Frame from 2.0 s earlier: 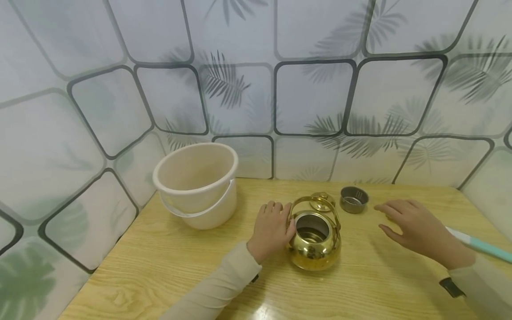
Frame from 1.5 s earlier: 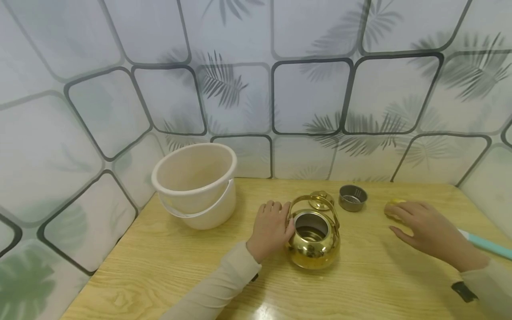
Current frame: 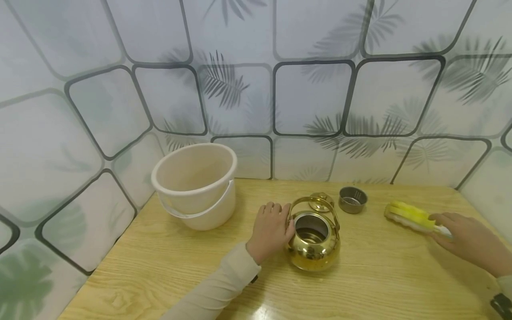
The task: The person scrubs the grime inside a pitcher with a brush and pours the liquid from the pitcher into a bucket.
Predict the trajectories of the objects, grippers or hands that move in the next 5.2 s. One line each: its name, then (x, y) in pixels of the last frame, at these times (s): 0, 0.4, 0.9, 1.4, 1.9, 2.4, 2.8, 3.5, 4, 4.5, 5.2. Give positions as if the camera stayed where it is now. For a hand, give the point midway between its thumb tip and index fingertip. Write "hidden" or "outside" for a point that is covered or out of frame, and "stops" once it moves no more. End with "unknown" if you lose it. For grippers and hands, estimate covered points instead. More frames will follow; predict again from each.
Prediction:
yellow sponge brush with blue handle: (444, 230) (444, 230) (444, 230) (449, 232) (447, 232) (446, 232) (445, 231) (447, 230) (449, 221) (446, 218) (446, 206)
right hand: (423, 228) (435, 230) (440, 233) (446, 234) (447, 235) (442, 236) (447, 235) (455, 237) (456, 225) (451, 221) (451, 208)

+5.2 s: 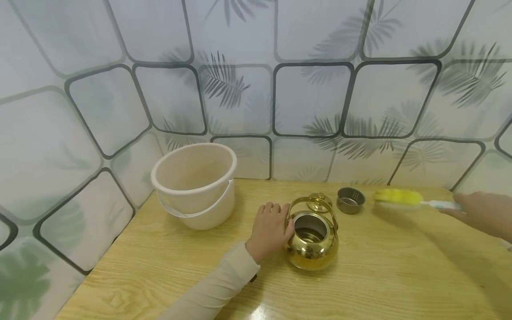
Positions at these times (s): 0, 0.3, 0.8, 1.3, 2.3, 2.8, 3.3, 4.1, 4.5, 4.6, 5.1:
yellow sponge brush with blue handle: (442, 205) (444, 193) (435, 180) (415, 177) (367, 193) (346, 199) (330, 207) (321, 206) (315, 198) (314, 198) (322, 200)
right hand: (447, 209) (449, 192) (452, 186) (426, 177) (370, 192) (348, 198) (329, 210) (317, 211) (315, 204) (316, 202) (322, 199)

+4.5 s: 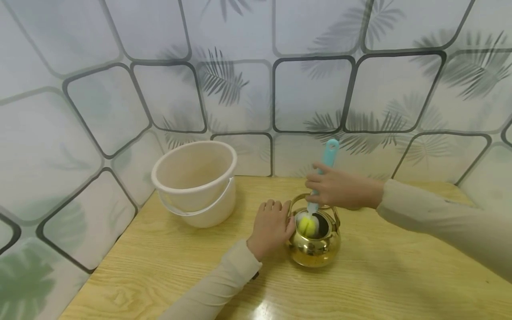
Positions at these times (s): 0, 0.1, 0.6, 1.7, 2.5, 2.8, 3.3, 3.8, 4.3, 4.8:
yellow sponge brush with blue handle: (316, 196) (316, 195) (324, 198) (325, 206) (314, 205) (309, 199) (312, 196) (318, 197) (324, 199) (329, 202)
right hand: (316, 201) (317, 199) (323, 197) (325, 205) (312, 204) (310, 199) (312, 199) (319, 201) (323, 196) (330, 198)

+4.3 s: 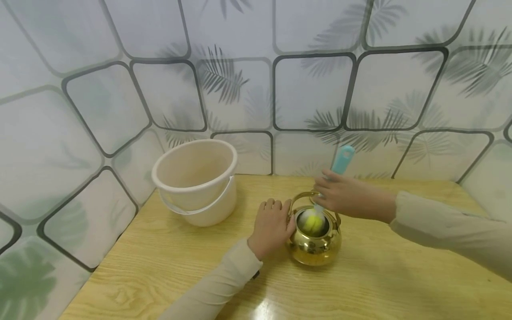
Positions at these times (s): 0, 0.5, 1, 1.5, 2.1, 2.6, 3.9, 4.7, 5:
yellow sponge brush with blue handle: (325, 197) (329, 200) (333, 203) (332, 202) (320, 200) (319, 197) (332, 206) (318, 201) (319, 198)
right hand: (324, 195) (331, 197) (334, 201) (331, 199) (319, 200) (320, 197) (333, 206) (318, 200) (320, 197)

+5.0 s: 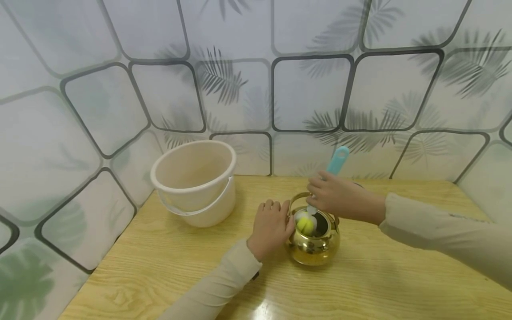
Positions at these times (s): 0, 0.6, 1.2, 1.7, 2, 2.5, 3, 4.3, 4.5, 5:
yellow sponge brush with blue handle: (318, 198) (327, 193) (331, 202) (317, 204) (318, 195) (328, 200) (324, 206) stops
right hand: (319, 197) (324, 193) (332, 196) (321, 199) (321, 196) (333, 195) (327, 201) (327, 195) (328, 197) (329, 204)

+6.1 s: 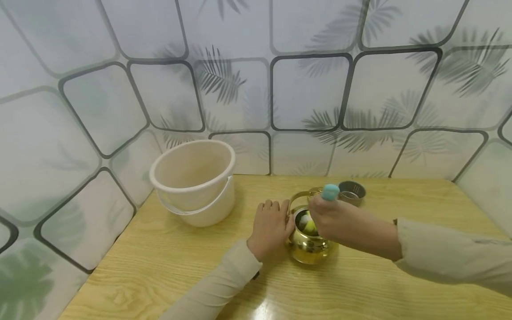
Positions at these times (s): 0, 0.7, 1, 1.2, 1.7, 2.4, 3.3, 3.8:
yellow sponge brush with blue handle: (319, 213) (324, 203) (328, 204) (328, 205) (327, 206) (314, 211) (322, 204) (322, 205)
right hand: (330, 210) (328, 200) (330, 205) (331, 204) (331, 206) (323, 206) (325, 203) (326, 200)

